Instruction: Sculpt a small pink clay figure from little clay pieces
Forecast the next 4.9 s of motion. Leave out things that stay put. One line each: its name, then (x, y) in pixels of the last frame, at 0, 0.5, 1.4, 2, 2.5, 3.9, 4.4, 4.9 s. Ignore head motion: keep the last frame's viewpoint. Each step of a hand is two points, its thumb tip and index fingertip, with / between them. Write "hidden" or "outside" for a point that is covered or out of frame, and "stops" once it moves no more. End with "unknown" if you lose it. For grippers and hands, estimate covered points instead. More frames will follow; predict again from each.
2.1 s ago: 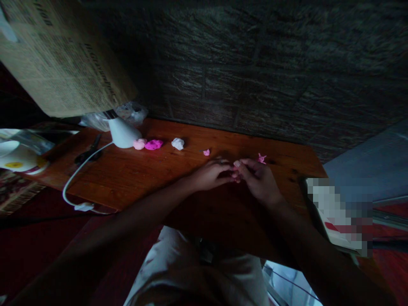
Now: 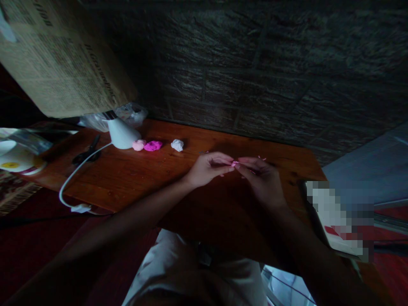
left hand: (235, 171)/(233, 163) (235, 169)/(234, 163) (234, 168)/(233, 162) (234, 166)/(235, 162) (233, 166)/(233, 158) stops

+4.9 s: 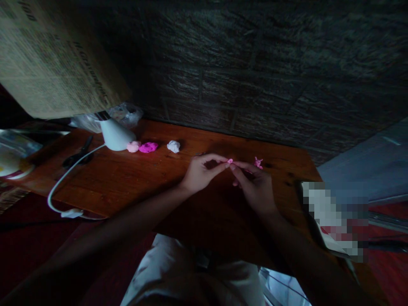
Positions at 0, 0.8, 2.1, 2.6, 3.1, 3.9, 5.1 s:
left hand: (229, 165)/(230, 162) (231, 167)/(231, 162) (233, 170)/(230, 164) (233, 172)/(233, 165) (232, 170)/(233, 163) (230, 166)/(232, 163) (229, 165)/(231, 162)

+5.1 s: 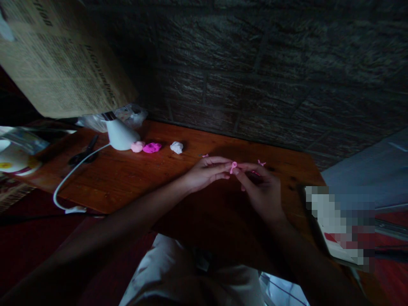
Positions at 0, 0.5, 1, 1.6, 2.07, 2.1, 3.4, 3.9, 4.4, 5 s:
elongated pink clay figure piece: (233, 167) (233, 168) (235, 166) (235, 167) (237, 166) (237, 166) (236, 165) (234, 169) (225, 179) hidden
small pink clay lump: (205, 156) (205, 156) (205, 156) (205, 156) (205, 156) (205, 156) hidden hidden (213, 157) (229, 170)
left hand: (232, 167)/(234, 165) (232, 169)/(234, 161) (232, 170)/(234, 161) (232, 170)/(235, 160) (232, 169)/(233, 165) (232, 169)/(233, 165) (233, 170)/(234, 165) (215, 156)/(215, 149) (212, 163)/(217, 159) (229, 175)/(232, 169)
right hand: (234, 171)/(235, 168) (233, 172)/(235, 169) (233, 173)/(235, 168) (232, 174)/(233, 168) (234, 172)/(234, 167) (234, 172)/(234, 167) (236, 170)/(232, 166) (233, 172)/(231, 170) (231, 179)/(226, 179) (233, 173)/(229, 169)

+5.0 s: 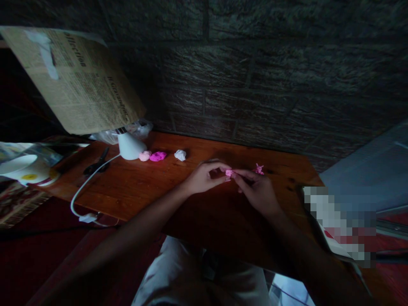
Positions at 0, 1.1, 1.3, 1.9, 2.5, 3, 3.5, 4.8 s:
small pink clay lump: (229, 173) (211, 168) hidden hidden hidden hidden hidden hidden
left hand: (229, 178)/(232, 173) (224, 172)/(226, 164) (230, 180)/(233, 173) (233, 181)/(234, 177) (231, 177)/(232, 174) (229, 174)/(229, 175) (230, 175)/(231, 177) (232, 178)/(235, 178)
right hand: (233, 176)/(229, 173) (231, 176)/(228, 176) (230, 177)/(227, 178) (229, 177)/(224, 178) (231, 174)/(225, 175) (231, 174)/(226, 178) (230, 174)/(229, 183) (233, 171)/(230, 178)

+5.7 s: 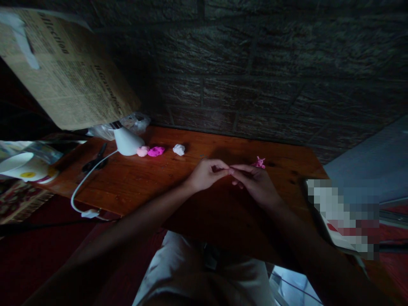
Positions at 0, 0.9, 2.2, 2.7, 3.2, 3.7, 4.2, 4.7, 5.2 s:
tiny pink clay bit: (230, 169) (233, 165) (223, 152) (225, 157) (229, 162) (230, 164) stops
left hand: (232, 172)/(232, 173) (233, 168)/(235, 169) (223, 154)/(223, 156) (226, 158)/(224, 157) (230, 164)/(229, 163) (230, 166)/(232, 166) stops

